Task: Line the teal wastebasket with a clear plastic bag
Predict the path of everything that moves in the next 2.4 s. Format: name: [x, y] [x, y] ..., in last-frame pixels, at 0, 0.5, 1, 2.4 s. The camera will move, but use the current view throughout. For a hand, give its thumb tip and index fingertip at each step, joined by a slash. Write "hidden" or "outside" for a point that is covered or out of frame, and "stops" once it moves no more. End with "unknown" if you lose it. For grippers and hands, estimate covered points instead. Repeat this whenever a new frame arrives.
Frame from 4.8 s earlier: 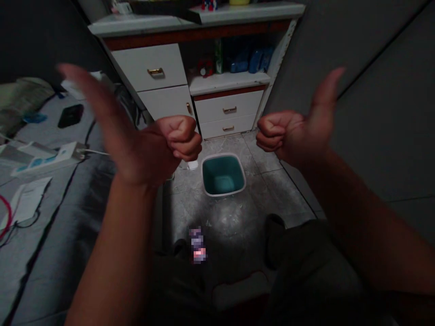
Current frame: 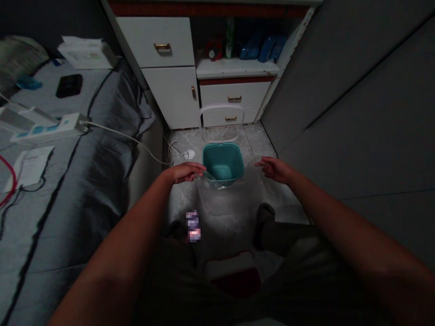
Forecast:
clear plastic bag: [230, 192] [227, 111] [235, 131] [231, 170]
right hand: [260, 158]/[261, 162] outside/[301, 7] [272, 210]/[276, 212] [289, 144]/[283, 130]

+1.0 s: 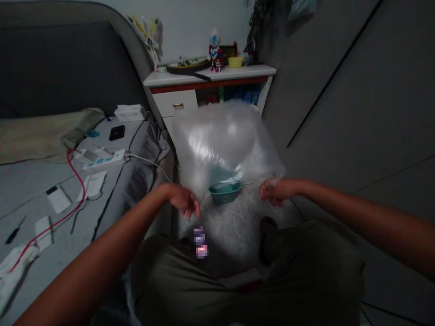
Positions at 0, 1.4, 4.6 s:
clear plastic bag: [226, 149] [227, 177] [221, 176]
left hand: [197, 216]/[197, 215] [189, 177]/[183, 153] [193, 173]/[195, 169]
right hand: [257, 200]/[260, 203] [264, 156]/[260, 147] [233, 168]/[230, 168]

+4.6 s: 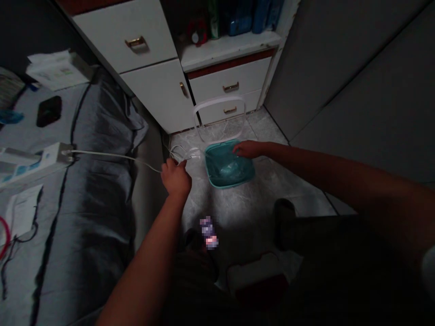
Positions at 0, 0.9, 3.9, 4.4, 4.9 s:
white hinged wastebasket rim: [220, 118] [220, 118] [220, 118] [220, 118] [229, 150]
left hand: [184, 168]/[187, 161] [207, 183]/[208, 183] [204, 150]/[204, 155] [192, 131]/[194, 133] [202, 149]/[201, 149]
right hand: [242, 151]/[236, 151] [259, 175]/[257, 173] [246, 147]/[250, 149] [255, 125]/[254, 127] [250, 136]/[248, 138]

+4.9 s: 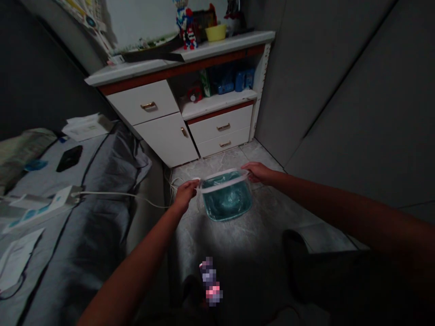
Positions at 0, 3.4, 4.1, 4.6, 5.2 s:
white hinged wastebasket rim: [223, 181] [227, 194] stops
left hand: [198, 181]/[198, 181] [211, 213]/[206, 196] [222, 212]/[213, 218] [205, 198]/[194, 172] [204, 186]/[184, 160]

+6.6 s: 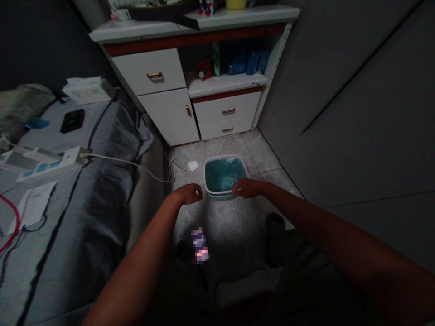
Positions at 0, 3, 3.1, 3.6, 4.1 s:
clear plastic bag: [226, 176] [224, 179] [229, 181] [233, 187] [227, 202]
white hinged wastebasket rim: [226, 175] [224, 141] stops
left hand: [201, 199]/[202, 198] [190, 173]/[193, 171] [193, 172]/[193, 169] [198, 210]/[200, 199] [130, 225]/[125, 201]

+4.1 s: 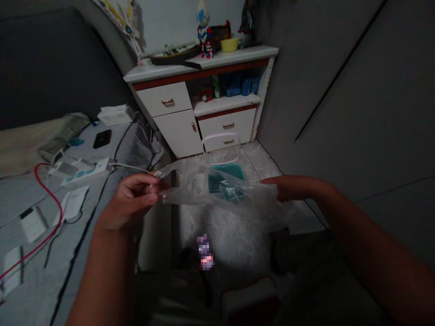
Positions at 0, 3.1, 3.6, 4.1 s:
clear plastic bag: [224, 192] [234, 217] stops
white hinged wastebasket rim: [222, 149] [222, 148] [227, 180] [227, 180]
left hand: [158, 196]/[155, 182] [192, 157]/[189, 162] [206, 176]/[204, 184] [209, 164]/[205, 178]
right hand: [278, 199]/[260, 184] [239, 144]/[240, 136] [257, 198]/[255, 202] [247, 157]/[251, 171]

